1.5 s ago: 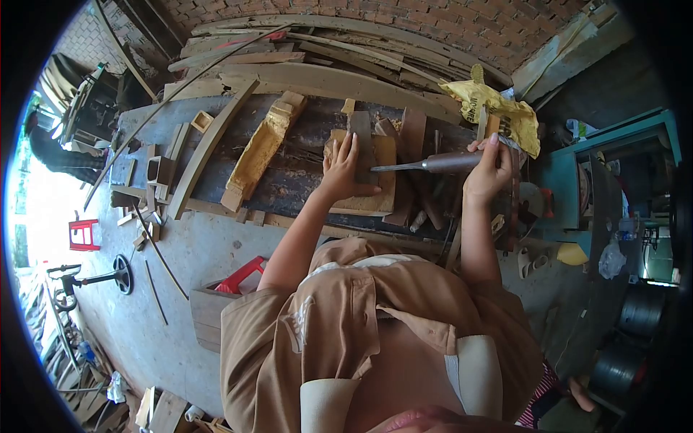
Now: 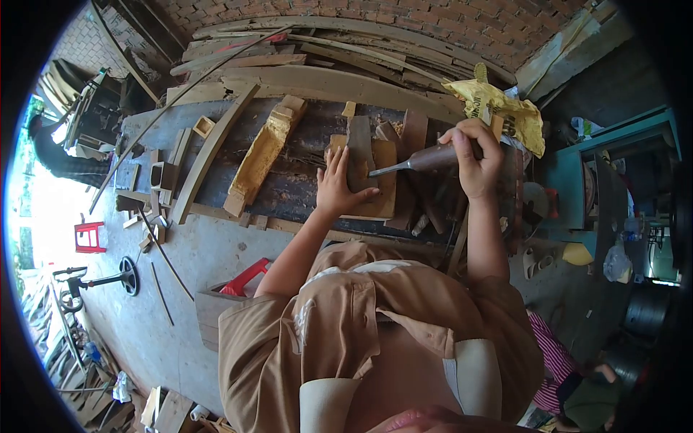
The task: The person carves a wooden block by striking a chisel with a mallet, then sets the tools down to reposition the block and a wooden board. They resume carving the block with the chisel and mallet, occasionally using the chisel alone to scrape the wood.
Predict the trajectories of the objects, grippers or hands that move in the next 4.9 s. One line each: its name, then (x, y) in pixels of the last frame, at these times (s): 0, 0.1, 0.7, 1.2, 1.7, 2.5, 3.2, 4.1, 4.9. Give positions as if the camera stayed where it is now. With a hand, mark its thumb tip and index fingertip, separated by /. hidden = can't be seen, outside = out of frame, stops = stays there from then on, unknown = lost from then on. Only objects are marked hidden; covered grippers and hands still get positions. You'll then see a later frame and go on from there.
chisel with brown wooden handle: (422, 161) (418, 160) (421, 129) (447, 146) (459, 157) (457, 165) (442, 160) (426, 169) (422, 177)
long wooden club mallet: (417, 181) (417, 181) (417, 181) (423, 194) (542, 196) (567, 243) (491, 196) (447, 187) (445, 209)
left hand: (376, 193)/(344, 149) (381, 195)/(350, 147) (443, 144)/(433, 119) (464, 158)/(459, 135) (471, 166)/(471, 145) (467, 176)/(466, 155) (461, 174)/(460, 149) (447, 182)/(447, 159) (439, 190)/(441, 162)
right hand: (462, 130)/(459, 137) (440, 138)/(445, 133) (453, 132)/(451, 109) (410, 193)/(422, 190) (493, 231)/(504, 220) (508, 242)/(512, 240) (484, 240)/(495, 232) (445, 216)/(457, 213) (436, 193)/(451, 143)

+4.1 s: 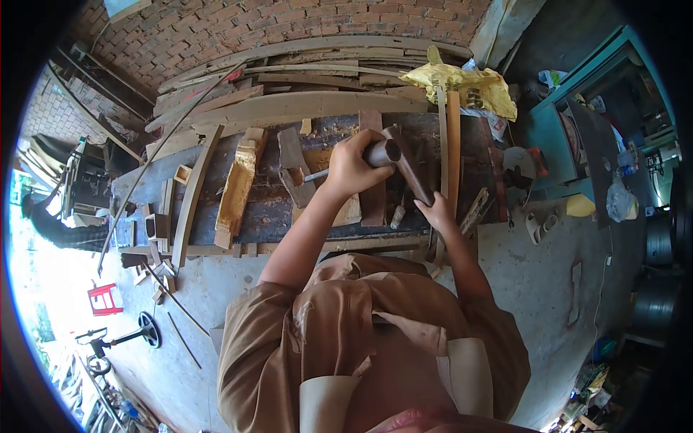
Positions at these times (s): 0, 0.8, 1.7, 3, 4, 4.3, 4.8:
chisel with brown wooden handle: (363, 160) (357, 168) (369, 171) (387, 160) (359, 145) (341, 140) (348, 124)
long wooden club mallet: (410, 173) (374, 191) stops
small grey-brown wooden block: (293, 167) (293, 167) (313, 164) stops
left hand: (388, 166)/(381, 144) (383, 177)/(375, 149) (337, 192)/(303, 164) (338, 191)/(302, 162) (341, 192)/(303, 160) (331, 180)/(303, 139) (366, 134)/(359, 114)
right hand: (416, 202)/(430, 196) (368, 179)/(373, 128) (401, 160)/(404, 146) (430, 151)/(428, 140) (381, 118)/(379, 116) (337, 120)/(341, 115) (343, 143)/(353, 88)

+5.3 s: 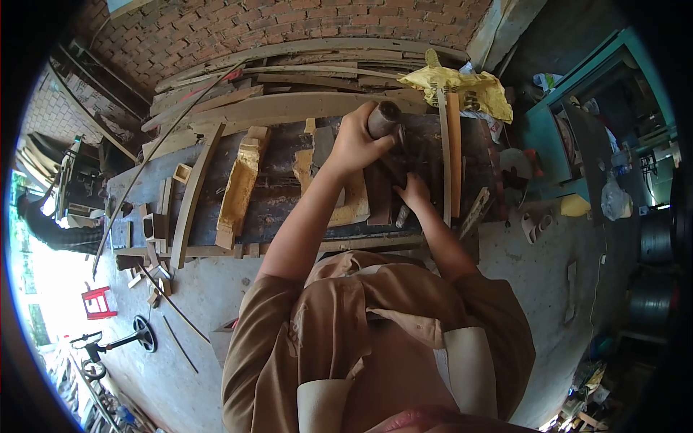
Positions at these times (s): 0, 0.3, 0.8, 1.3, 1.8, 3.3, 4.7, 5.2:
chisel with brown wooden handle: (378, 123) (385, 127) (387, 129) (387, 129) (389, 128) (379, 129) (373, 148) (390, 154)
long wooden club mallet: (401, 180) (415, 176) (457, 138) (530, 150) (529, 160) (409, 173) (400, 180) (400, 180)
left hand: (396, 131)/(386, 118) (398, 140)/(393, 118) (400, 142)/(393, 123) (401, 137)/(394, 122) (401, 139)/(394, 122) (393, 142)/(387, 120) (345, 184)/(315, 151) (345, 184)/(314, 151)
right hand: (394, 188)/(408, 175) (406, 173)/(419, 171) (469, 180)/(480, 159) (486, 179)/(498, 168) (487, 175)/(495, 166) (408, 188)/(419, 180) (412, 115)/(401, 102) (439, 130)/(431, 119)

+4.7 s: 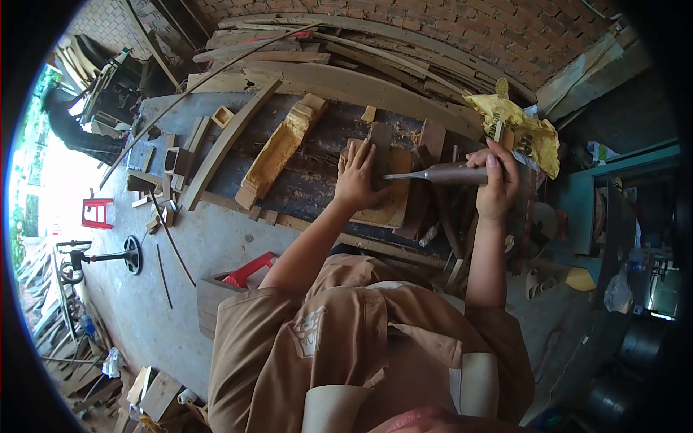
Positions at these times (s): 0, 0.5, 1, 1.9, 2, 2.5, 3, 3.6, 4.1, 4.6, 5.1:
chisel with brown wooden handle: (441, 174) (449, 183) (449, 197) (449, 198) (447, 204) (444, 204) (439, 191) (437, 178) (437, 167) (439, 162) (443, 162)
right hand: (490, 159)/(485, 141) (504, 178)/(501, 164) (488, 193)/(485, 190) (490, 194)/(493, 199) (491, 200)/(489, 207) (483, 207)/(490, 209) (476, 187)/(484, 187) (472, 167)/(481, 168) (471, 153)/(478, 154) (471, 145)/(478, 149) (477, 145)/(483, 148)

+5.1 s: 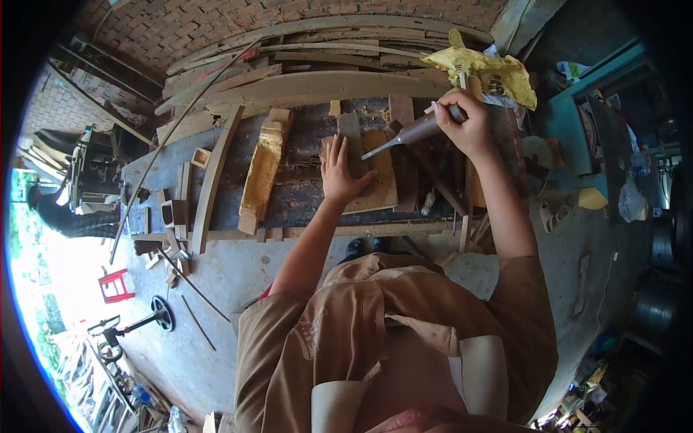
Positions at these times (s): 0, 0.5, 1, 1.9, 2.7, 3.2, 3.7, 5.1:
chisel with brown wooden handle: (410, 133) (415, 134) (409, 107) (428, 113) (429, 124) (434, 137) (419, 145) (413, 155)
long wooden club mallet: (427, 166) (427, 166) (427, 166) (486, 134) (546, 159) (566, 199) (530, 194) (521, 188)
right hand: (437, 106)/(443, 107) (427, 110)/(437, 108) (434, 101)/(420, 55) (472, 152)/(482, 147) (521, 184)/(537, 170) (528, 197)/(542, 186) (496, 212)/(505, 204) (501, 215)/(517, 200)

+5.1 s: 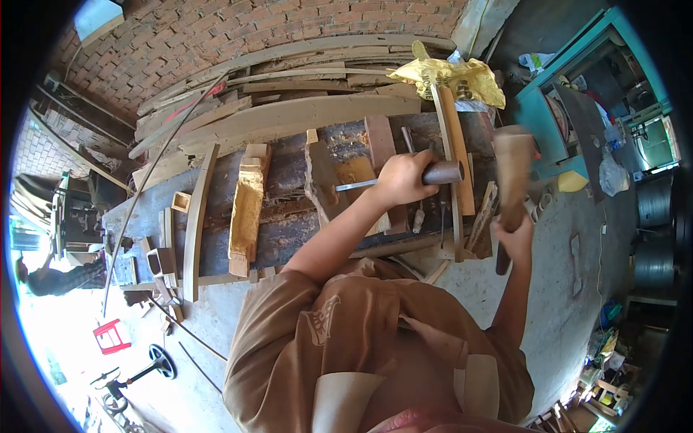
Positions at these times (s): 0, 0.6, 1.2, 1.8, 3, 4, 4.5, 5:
chisel with brown wooden handle: (403, 179) (403, 176) (395, 179) (323, 136) (359, 123) (388, 148) (379, 139) (378, 156)
long wooden club mallet: (511, 193) (505, 191) (492, 185) (494, 188) (528, 142) (504, 161) (483, 147) (519, 153)
left hand: (431, 187)/(433, 163) (430, 186)/(431, 161) (419, 188)/(419, 165) (344, 116)/(334, 118) (383, 124)/(367, 114) (405, 156)/(397, 134) (397, 144)/(387, 127) (409, 161)/(401, 138)
right hand: (495, 221)/(507, 204) (478, 219)/(487, 204) (478, 218)/(489, 199) (475, 210)/(480, 206) (497, 163)/(502, 156) (485, 192)/(495, 173) (485, 182)/(498, 163) (488, 180)/(495, 170)

